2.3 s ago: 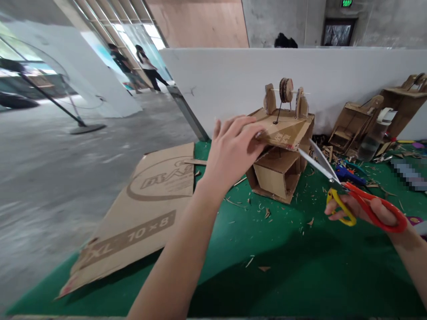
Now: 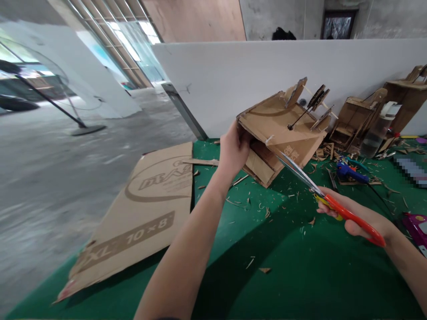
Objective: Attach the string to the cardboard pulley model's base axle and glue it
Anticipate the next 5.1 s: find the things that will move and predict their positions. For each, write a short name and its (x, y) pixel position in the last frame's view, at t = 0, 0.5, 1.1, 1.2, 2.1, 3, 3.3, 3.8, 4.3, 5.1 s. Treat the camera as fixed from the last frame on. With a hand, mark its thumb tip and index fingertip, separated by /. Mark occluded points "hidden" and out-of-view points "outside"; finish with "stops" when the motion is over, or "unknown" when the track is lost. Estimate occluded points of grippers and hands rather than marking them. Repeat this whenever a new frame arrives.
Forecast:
cardboard pulley model: (279, 140) (277, 139) (279, 139) (280, 140) (284, 139) (288, 139) (289, 138) (290, 139) stops
left hand: (251, 134)/(250, 126) (249, 135)/(249, 127) (254, 135)/(252, 128) (253, 135)/(253, 128) (254, 136)/(255, 132) (259, 135)/(259, 133) (259, 134)/(258, 133) (261, 135)/(260, 135) (260, 136)/(261, 134) (260, 139)/(264, 133)
right hand: (348, 232)/(311, 190) (346, 226)/(313, 188) (341, 223)/(312, 190) (337, 221)/(312, 190) (338, 222)/(322, 214) (336, 224)/(329, 218) (328, 218)/(324, 211) (332, 225)/(329, 216) (329, 219)/(319, 204) (325, 216)/(327, 213)

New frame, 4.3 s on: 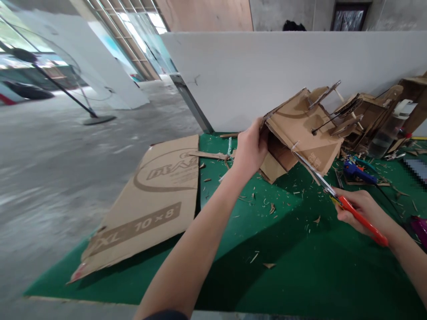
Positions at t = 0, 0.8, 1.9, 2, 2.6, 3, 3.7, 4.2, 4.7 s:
scissors with red and yellow handles: (336, 196) (336, 197) (334, 195) (334, 196) (335, 195) (328, 203) (333, 197) stops
left hand: (268, 130)/(270, 128) (268, 134)/(272, 127) (268, 135)/(276, 123) (269, 133)/(276, 123) (269, 134)/(277, 122) (270, 136)/(278, 122) (268, 131)/(272, 122) (267, 134)/(274, 123) (270, 134)/(276, 121)
right hand: (336, 219)/(325, 202) (333, 215)/(333, 212) (337, 225)/(332, 212) (338, 225)/(336, 215) (329, 215)/(328, 194) (321, 223)/(322, 201) (334, 226)/(320, 194) (329, 221)/(324, 198) (325, 213)/(326, 196)

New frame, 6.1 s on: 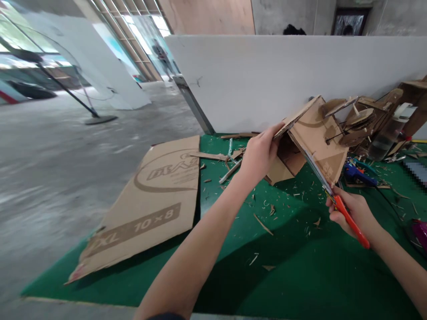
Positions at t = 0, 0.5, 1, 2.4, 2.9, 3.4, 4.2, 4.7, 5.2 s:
cardboard pulley model: (310, 140) (310, 139) (310, 139) (313, 142) (314, 141) (314, 141) (315, 143) stops
scissors with red and yellow handles: (333, 194) (331, 195) (331, 195) (331, 196) (330, 196) (329, 197) (330, 195) (331, 196) (324, 202)
left hand: (274, 140)/(285, 126) (273, 140)/(284, 125) (274, 140)/(284, 126) (276, 145)/(290, 129) (277, 144)/(290, 129) (278, 145)/(291, 129) (280, 146)/(293, 130) (281, 146)/(296, 131) (283, 148)/(299, 133)
right hand: (329, 218)/(323, 191) (339, 222)/(321, 206) (328, 210)/(326, 213) (334, 212)/(333, 218) unknown

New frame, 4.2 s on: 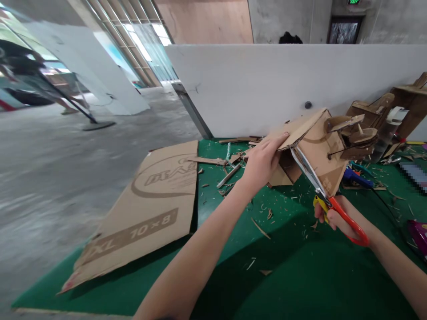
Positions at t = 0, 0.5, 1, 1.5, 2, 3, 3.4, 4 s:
cardboard pulley model: (311, 147) (312, 147) (311, 150) (300, 143) (284, 126) (278, 146) (280, 146) (284, 148)
scissors with red and yellow handles: (326, 197) (328, 199) (321, 204) (335, 199) (355, 178) (360, 172) (342, 181) (342, 179)
left hand: (276, 150)/(289, 134) (278, 151)/(292, 135) (280, 152)/(295, 137) (271, 141)/(275, 124) (255, 131)/(254, 123) (259, 141)/(254, 135) unknown
right hand: (324, 214)/(319, 220) (321, 211)/(331, 222) (312, 217)/(337, 225) (331, 219)/(326, 219) (346, 189)/(333, 187) (342, 176)/(340, 178) (331, 185)/(325, 191) (339, 189)/(353, 189)

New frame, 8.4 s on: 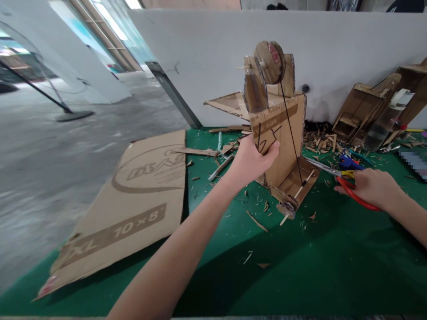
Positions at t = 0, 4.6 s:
scissors with red and yellow handles: (339, 174) (324, 188)
right hand: (335, 187)/(359, 191) (323, 206)/(342, 193)

